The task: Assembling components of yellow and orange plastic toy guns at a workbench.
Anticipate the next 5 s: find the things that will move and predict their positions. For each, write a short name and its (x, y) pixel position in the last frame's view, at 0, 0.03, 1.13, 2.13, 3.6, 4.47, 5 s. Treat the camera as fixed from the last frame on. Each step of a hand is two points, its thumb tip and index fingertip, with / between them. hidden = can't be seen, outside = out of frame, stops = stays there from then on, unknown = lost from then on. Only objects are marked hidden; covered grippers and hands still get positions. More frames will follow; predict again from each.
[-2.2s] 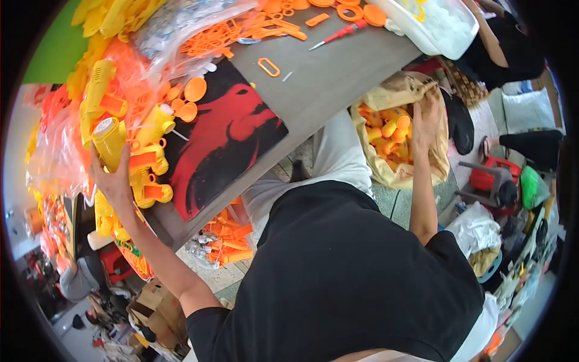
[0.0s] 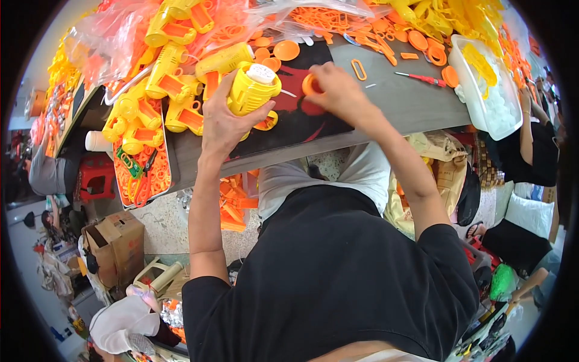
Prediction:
yellow toy gun body: (251, 93) (252, 93) (299, 77) (239, 121) (292, 90) (298, 97) (307, 98)
wide orange collar ring: (311, 85) (316, 80) (316, 60) (228, 75) hidden hidden hidden
large round orange cap: hidden hidden hidden hidden hidden (333, 61) (318, 88)
left hand: (273, 105)/(247, 74) (275, 105)/(250, 73) (314, 93)/(304, 44) (220, 108)/(254, 88) (292, 108)/(305, 68) (314, 112)/(295, 77) (324, 112)/(310, 65)
right hand: (305, 95)/(312, 66) (307, 91)/(312, 61) (327, 81)/(311, 39) (370, 45)/(369, 38) (309, 106)/(314, 70) (350, 46)/(341, 49) (327, 68)/(322, 71)

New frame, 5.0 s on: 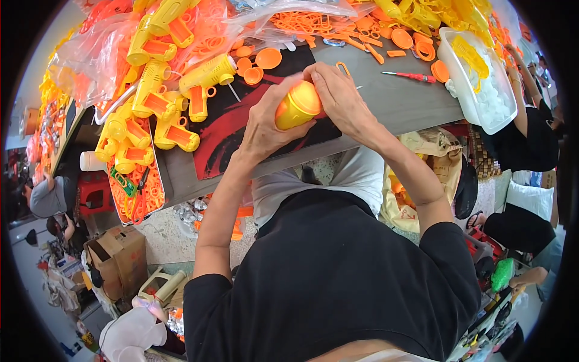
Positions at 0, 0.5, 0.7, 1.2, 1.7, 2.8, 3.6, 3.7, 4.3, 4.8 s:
yellow toy gun body: (295, 109) (312, 123) (292, 121) (209, 148) (245, 118) (294, 146) (234, 170) (229, 168) (252, 112) (281, 107)
wide orange collar ring: hidden hidden hidden hidden hidden hidden (205, 145) (200, 144) (244, 86) (266, 76)
large round orange cap: (305, 97) (308, 115) (300, 112) (200, 138) (237, 98) (305, 141) hidden hidden hidden hidden
small orange end cap: (242, 65) (242, 65) (242, 65) (254, 55) (297, 77) hidden (290, 155) (286, 153) (297, 124) (338, 136)
thin orange ring: hidden hidden hidden hidden (249, 59) (249, 59) (253, 60) (253, 60) (301, 84) (298, 89)
left hand: (313, 121)/(296, 75) (323, 134)/(315, 94) (309, 132)/(288, 95) (229, 146)/(185, 130) (265, 118)/(225, 87) (306, 158)/(293, 116) (215, 155)/(217, 142) (214, 154)/(215, 141) (271, 107)/(238, 84) (280, 100)/(268, 77)
right hand: (314, 76)/(309, 79) (296, 84)/(295, 95) (271, 70)/(270, 88) (257, 51)/(263, 47) (297, 76)/(287, 67) (302, 93)/(302, 126) (261, 59)/(262, 55) (260, 62)/(260, 58) (305, 95)/(306, 68) (300, 85)/(300, 87)

